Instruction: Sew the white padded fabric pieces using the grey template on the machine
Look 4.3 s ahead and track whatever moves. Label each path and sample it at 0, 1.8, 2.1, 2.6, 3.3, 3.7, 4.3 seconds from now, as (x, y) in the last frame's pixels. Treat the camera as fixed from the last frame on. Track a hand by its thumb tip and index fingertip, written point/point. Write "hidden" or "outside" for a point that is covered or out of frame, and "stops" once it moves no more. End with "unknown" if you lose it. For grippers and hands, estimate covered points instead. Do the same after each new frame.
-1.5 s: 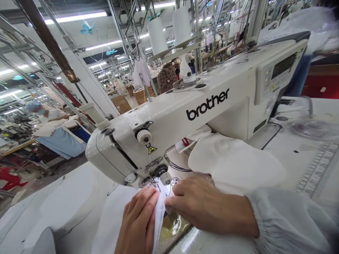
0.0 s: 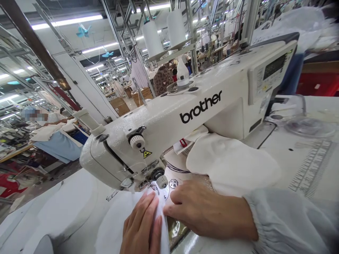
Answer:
white padded fabric piece: (132, 226) (134, 215) (133, 223) (133, 238) outside outside outside
right hand: (175, 213)/(178, 216) (172, 205)/(177, 210) (176, 207)/(176, 214) (174, 209)/(169, 213) (179, 237)/(173, 244) (179, 234)/(175, 244) (175, 218)/(173, 224)

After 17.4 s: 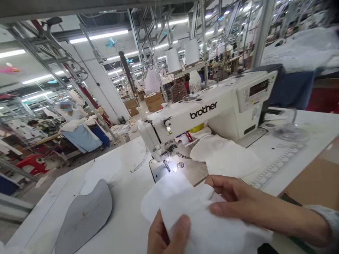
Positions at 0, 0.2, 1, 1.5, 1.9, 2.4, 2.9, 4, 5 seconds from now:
white fabric piece: (209, 226) (185, 223) (178, 217) (176, 221) (178, 221) (178, 221) (171, 219) (175, 212) (178, 218)
right hand: (214, 210)/(206, 202) (183, 204)/(183, 192) (182, 194)/(176, 186) (180, 196)/(175, 185) (179, 194)/(175, 184) (180, 193)/(175, 184) (181, 247)/(177, 244) outside (200, 193)/(200, 199)

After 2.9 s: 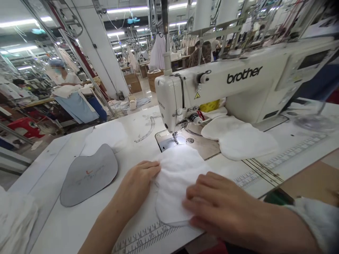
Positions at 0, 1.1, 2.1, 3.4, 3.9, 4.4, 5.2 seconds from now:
white fabric piece: (181, 183) (184, 179) (186, 184) (185, 177) (183, 171) (183, 178) (182, 203)
left hand: (147, 172)/(163, 168) (167, 175)/(159, 162) (170, 183)/(165, 161) (197, 197)/(205, 177) unknown
right hand: (195, 207)/(189, 204) (194, 227)/(187, 219) (212, 165)/(210, 170) (218, 185)/(210, 178) (235, 201)/(220, 205) unknown

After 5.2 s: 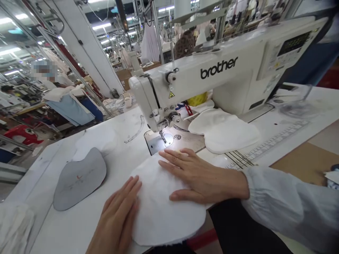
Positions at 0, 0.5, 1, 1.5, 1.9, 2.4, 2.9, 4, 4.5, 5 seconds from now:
white fabric piece: (164, 201) (161, 200) (160, 199) (158, 206) (158, 208) (159, 211) (156, 211) (190, 253) (169, 186) (168, 193)
left hand: (136, 204)/(142, 182) (139, 181)/(150, 167) (137, 178)/(146, 163) (146, 190)/(147, 171) (121, 239)/(123, 225) (127, 224)/(127, 239) (122, 216)/(123, 221) unknown
right hand: (170, 201)/(159, 163) outside/(166, 240) outside/(142, 234) outside/(149, 224) (200, 212)/(173, 215) (189, 221)/(174, 216) (188, 225)/(174, 219) (211, 243)/outside (176, 158)/(192, 156) (175, 165)/(170, 152)

